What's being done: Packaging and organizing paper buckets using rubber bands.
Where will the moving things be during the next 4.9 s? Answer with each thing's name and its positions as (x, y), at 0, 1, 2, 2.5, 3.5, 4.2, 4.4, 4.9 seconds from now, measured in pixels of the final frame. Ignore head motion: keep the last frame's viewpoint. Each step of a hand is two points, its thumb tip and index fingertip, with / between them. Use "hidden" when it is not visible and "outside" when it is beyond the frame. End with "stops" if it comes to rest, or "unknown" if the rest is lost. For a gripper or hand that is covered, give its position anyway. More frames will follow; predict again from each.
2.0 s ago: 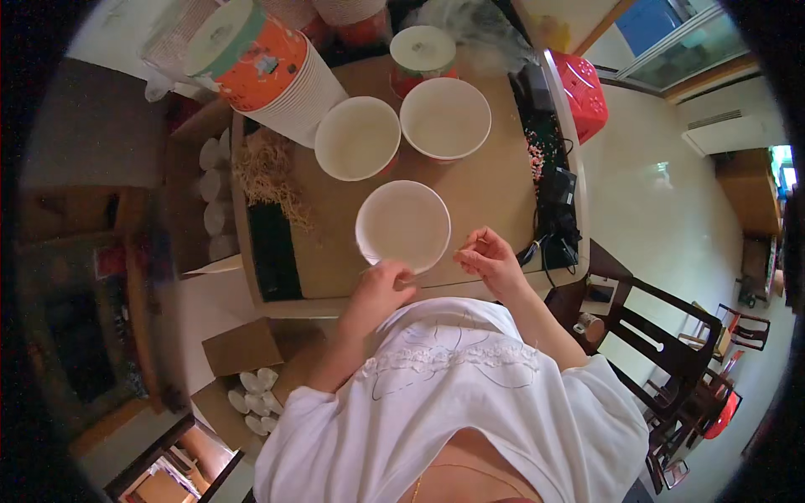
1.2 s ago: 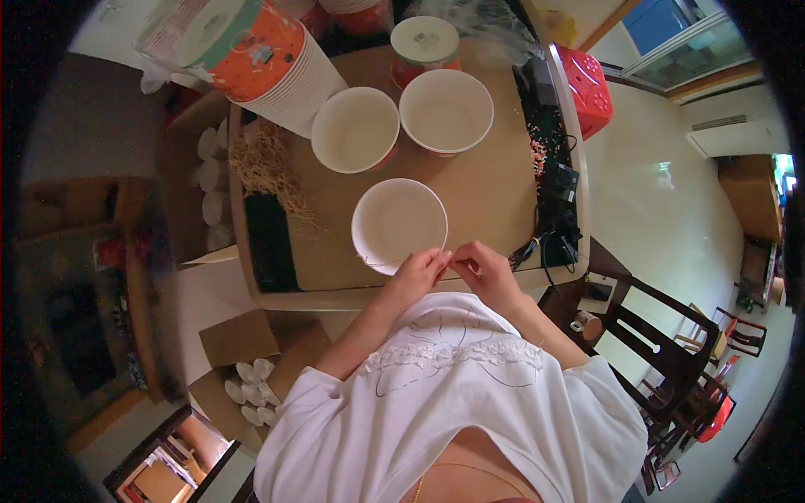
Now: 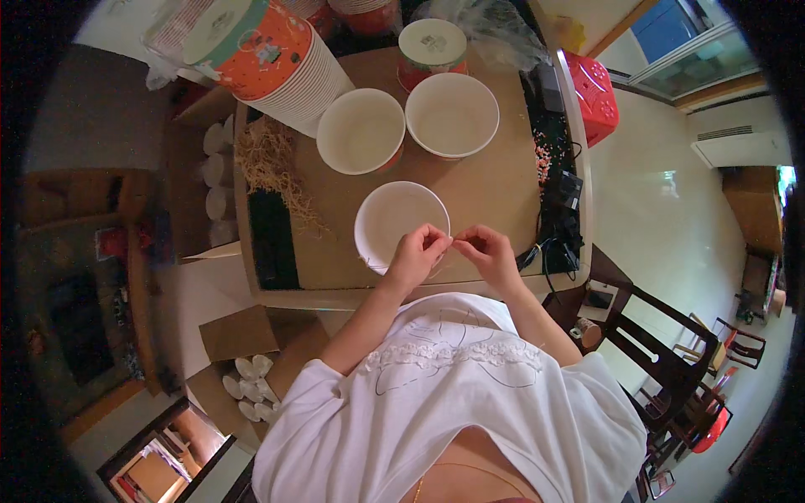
orange paper bucket with white inside: (401, 228) (383, 220) (393, 227) (394, 237) stops
thin tan string: (452, 239) (426, 221) (442, 230) (434, 236) (449, 244) stops
left hand: (447, 239)/(444, 245) (415, 239)/(414, 221) (431, 235)/(433, 232) (421, 228)/(419, 222) (443, 243)/(445, 251) (434, 232)/(440, 245) (440, 239)/(444, 250) (438, 238)/(444, 254)
right hand: (457, 244)/(459, 242) (430, 227)/(432, 219) (445, 234)/(444, 228) (446, 240)/(448, 236) (459, 247)/(461, 245) (453, 243)/(454, 240) stops

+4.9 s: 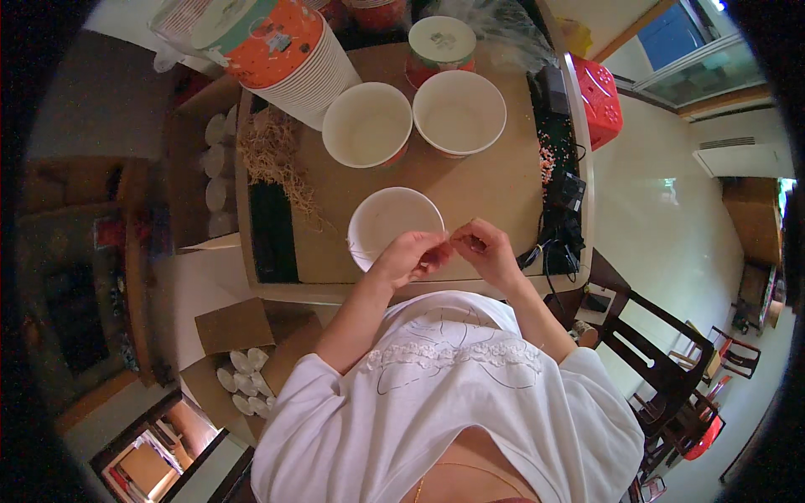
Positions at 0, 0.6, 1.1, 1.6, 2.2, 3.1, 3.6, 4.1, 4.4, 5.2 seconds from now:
orange paper bucket with white inside: (396, 231) (396, 231) (396, 231) (389, 233) (391, 224) (400, 240) (401, 241) (387, 227) (392, 219) (381, 218)
thin tan string: (452, 239) (445, 238) (447, 234) (455, 225) (426, 225) (447, 228) (425, 208) (421, 212) (427, 208) (431, 216)
left hand: (441, 235)/(447, 251) (441, 238)/(443, 241) (442, 234)/(442, 240) (439, 238)/(429, 224) (417, 240)/(419, 229) (432, 228)/(432, 225) (426, 216)/(426, 214) (410, 222)/(405, 221) (417, 221)/(413, 218) (438, 228)/(429, 218)
right hand: (456, 246)/(456, 241) (454, 240)/(455, 238) (453, 238)/(454, 235) (458, 224)/(460, 220) (432, 232)/(434, 224) (450, 236)/(449, 232) (438, 208)/(430, 204) (443, 236)/(443, 227) (442, 217)/(441, 214) (438, 216)/(437, 213)

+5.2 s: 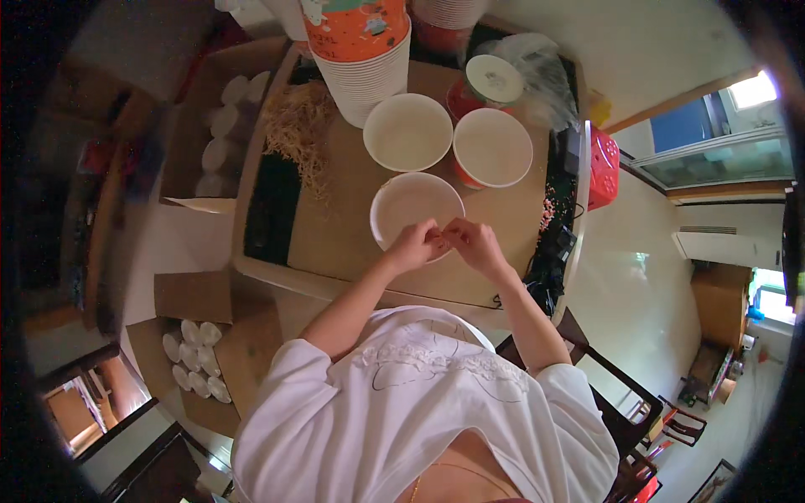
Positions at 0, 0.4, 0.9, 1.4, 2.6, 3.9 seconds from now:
left hand: (444, 246)/(438, 235) (428, 250)/(429, 251) (443, 245)/(441, 238) (438, 233)/(440, 238) (430, 235)/(430, 235) (431, 233)/(432, 235)

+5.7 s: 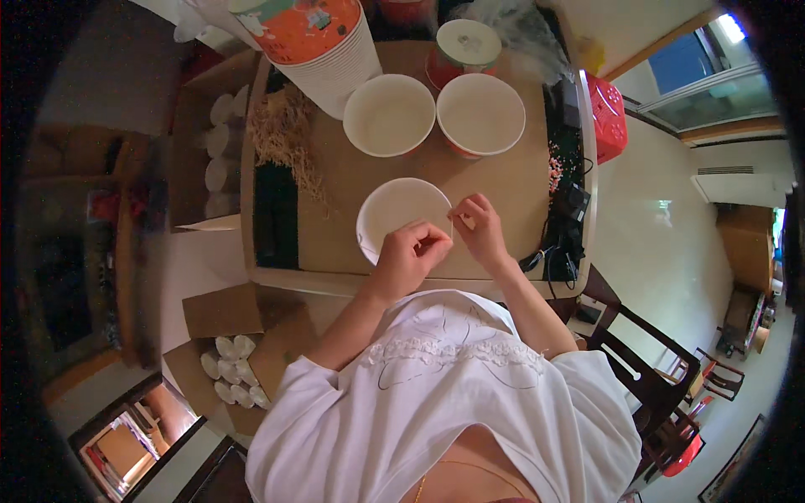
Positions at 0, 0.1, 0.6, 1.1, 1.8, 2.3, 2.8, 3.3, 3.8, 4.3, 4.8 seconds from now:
orange paper bucket with white inside: (405, 224) (406, 226) (423, 243) (435, 259) (477, 28) (464, 54) stops
thin tan string: (452, 228) (450, 224) (458, 204) hidden hidden hidden hidden hidden hidden hidden hidden
thin tan string: hidden hidden hidden hidden hidden hidden hidden (368, 277) (384, 237) (386, 245) (521, 206)
left hand: (445, 241)/(443, 240) (443, 239)/(440, 238) (381, 215)/(383, 209) (399, 244)/(407, 244) (434, 37)/outside (250, 314)/(337, 335) (431, 378)/(507, 375) (357, 241)/(352, 242) (391, 253)/(388, 250) (381, 246)/(380, 242) (360, 247)/(364, 246)
right hand: (453, 220)/(455, 215) (454, 220)/(455, 213) (460, 208)/(457, 204) (463, 237)/(462, 244) (518, 27)/(520, 7) (682, 139)/(683, 126) (558, 220)/(508, 231) (473, 90)/(466, 75) (424, 255)/(401, 237) (397, 252)/(396, 245) (519, 191)/(518, 192)

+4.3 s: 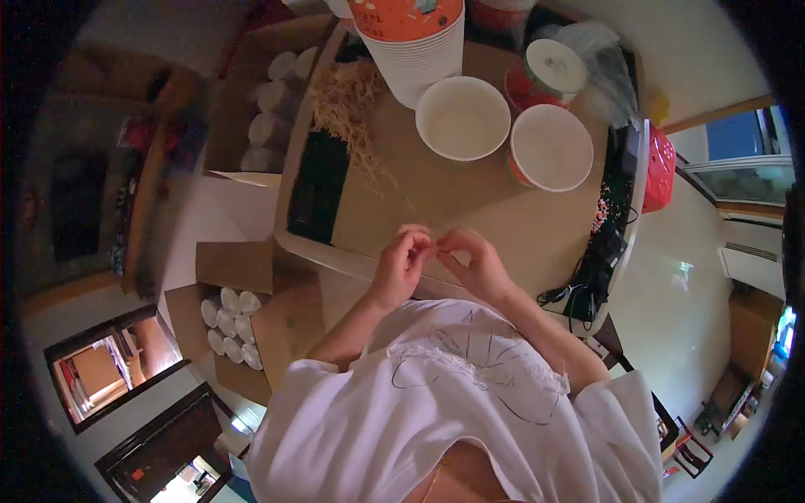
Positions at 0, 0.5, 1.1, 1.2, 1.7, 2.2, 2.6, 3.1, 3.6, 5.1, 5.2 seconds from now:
orange paper bucket with white inside: (550, 148) (550, 148) (550, 148) (550, 148) (522, 186) (476, 210) stops
thin tan string: (433, 245) (573, 243) (600, 256) (603, 234) (611, 261) (547, 235) (547, 243) (541, 244) (540, 242) stops
thin tan string: hidden (426, 250) (445, 233) stops
left hand: (427, 246)/(428, 241) (397, 238)/(401, 238) (378, 216)/(379, 201) (401, 202)/(402, 185) (513, 234)/(518, 232) (505, 251)/(494, 268) (492, 239)/(493, 263) (490, 246)/(491, 259) (500, 266)/(497, 270) (506, 252)/(505, 258) (505, 248)/(504, 255)
right hand: (442, 255)/(443, 248) (575, 229)/(573, 229) (617, 238)/(611, 238) (612, 235)/(605, 234) (620, 264)/(617, 261) (516, 273)/(518, 269) (519, 275)/(523, 272) (519, 276)/(522, 270) (509, 276)/(513, 269) (516, 263)/(519, 261) (518, 263)/(520, 260)

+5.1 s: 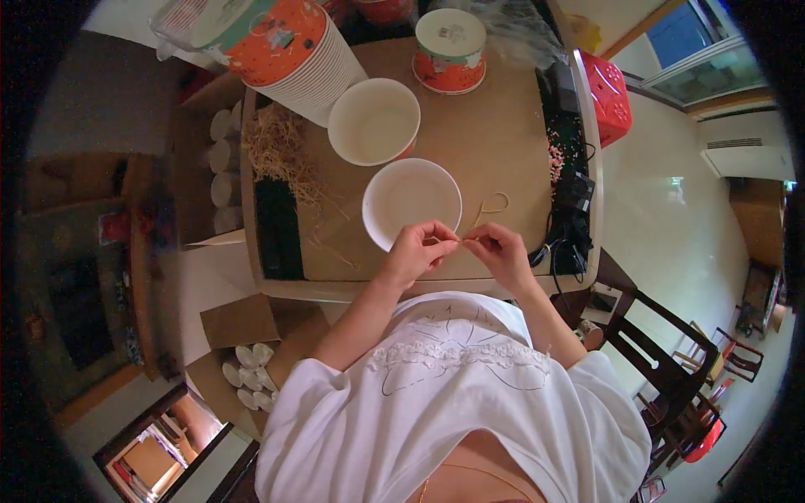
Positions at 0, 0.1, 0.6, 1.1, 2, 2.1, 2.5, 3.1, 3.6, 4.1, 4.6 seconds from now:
orange paper bucket with white inside: (411, 206) (411, 206) (411, 206) (408, 208) (412, 217) (409, 214) (422, 219) (402, 207) stops
thin tan string: (483, 211) (483, 211) (484, 210) (483, 209) (488, 206) (488, 205) (487, 239) (448, 208) (450, 202) (458, 207) (455, 210)
left hand: (454, 237)/(455, 243) (452, 233)/(454, 240) (456, 240)/(456, 243) (451, 225)/(448, 209) (444, 221)/(449, 212) (445, 218)/(448, 214) (446, 208)/(450, 210) (450, 220)/(442, 213) (457, 217)/(456, 210) (448, 205)/(450, 211) (448, 208)/(451, 210)
right hand: (469, 244)/(471, 241) (470, 243)/(472, 239) (468, 242)/(468, 240) (472, 221)/(477, 218) (452, 213)/(453, 209) (455, 215)/(456, 210) (445, 263)/(441, 254) (455, 204)/(455, 200) (458, 204)/(458, 202) (462, 212)/(462, 208) (463, 221)/(456, 208)

